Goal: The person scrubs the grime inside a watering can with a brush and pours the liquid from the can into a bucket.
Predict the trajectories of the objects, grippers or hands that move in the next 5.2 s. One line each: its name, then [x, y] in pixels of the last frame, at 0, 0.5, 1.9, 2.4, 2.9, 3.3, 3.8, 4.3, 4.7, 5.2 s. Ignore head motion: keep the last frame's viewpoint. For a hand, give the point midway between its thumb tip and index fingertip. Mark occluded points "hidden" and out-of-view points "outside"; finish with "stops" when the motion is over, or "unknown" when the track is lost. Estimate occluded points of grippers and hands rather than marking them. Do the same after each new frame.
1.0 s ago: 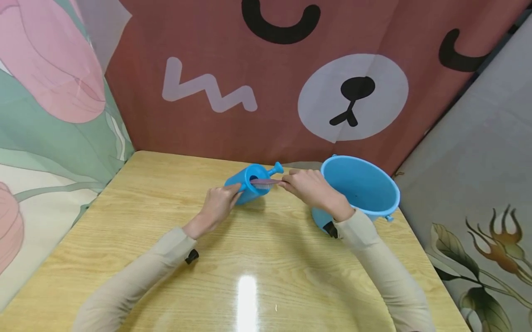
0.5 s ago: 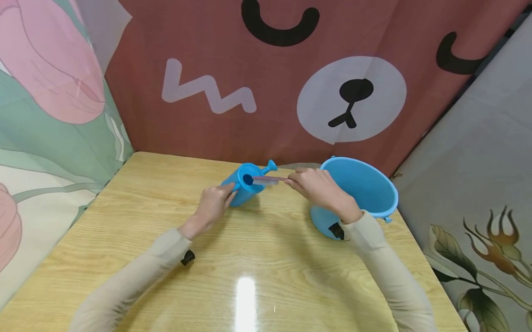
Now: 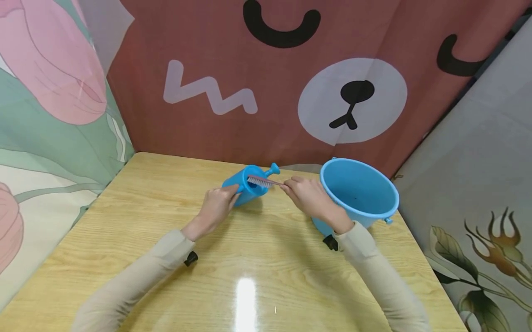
pink scrub brush: [271, 183] [268, 187] [272, 191] [271, 190] [269, 190] [272, 188] [277, 188] [275, 192] [281, 192] [285, 197]
right hand: [286, 191] [282, 196] [283, 199] [279, 198] [277, 200] [279, 201] [284, 197] [285, 200] [286, 204] [288, 207]

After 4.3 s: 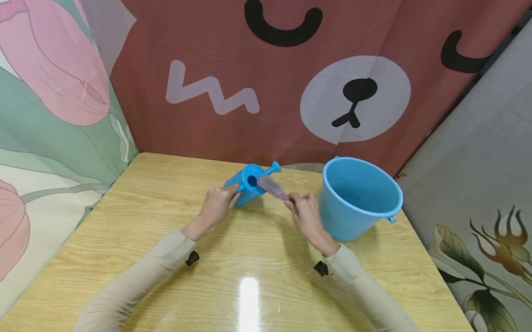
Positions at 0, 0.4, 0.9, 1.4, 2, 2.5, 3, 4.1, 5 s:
pink scrub brush: [278, 192] [283, 191] [287, 197] [290, 203] [289, 211] [290, 211] [292, 213] stops
right hand: [288, 200] [288, 203] [291, 206] [293, 211] [292, 219] [293, 219] [296, 221] [296, 222] [297, 216]

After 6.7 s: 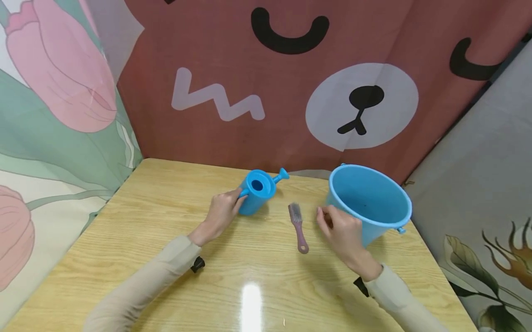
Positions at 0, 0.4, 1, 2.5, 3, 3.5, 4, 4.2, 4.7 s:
small blue watering can: [255, 191] [255, 191] [258, 189] [274, 179] [286, 172] [296, 167] [306, 166] [309, 165] [315, 168]
left hand: [246, 200] [246, 198] [250, 193] [266, 182] [279, 176] [290, 173] [304, 172] [308, 171] [317, 173]
right hand: [322, 213] [341, 213] [368, 208] [394, 207] stops

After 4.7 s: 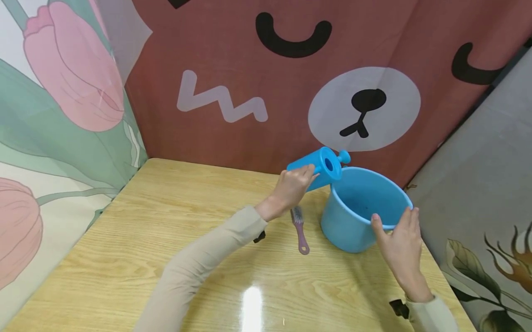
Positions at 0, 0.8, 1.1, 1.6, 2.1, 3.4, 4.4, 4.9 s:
small blue watering can: [317, 169] [319, 165] [320, 165] [320, 165] [321, 164] [322, 163] [324, 161] [326, 160]
left hand: [318, 174] [324, 173] [326, 173] [328, 174] [330, 174] [332, 174] [334, 176] [335, 178]

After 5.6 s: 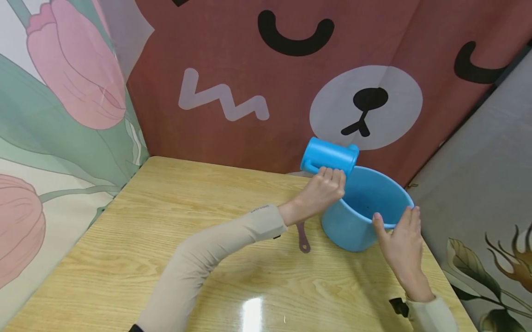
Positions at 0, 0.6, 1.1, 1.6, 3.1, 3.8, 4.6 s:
small blue watering can: [330, 159] [332, 158] [333, 158] [334, 158] [339, 158] stops
left hand: [337, 181] [339, 182] [340, 182] [340, 183] [344, 185] [346, 191] [348, 193]

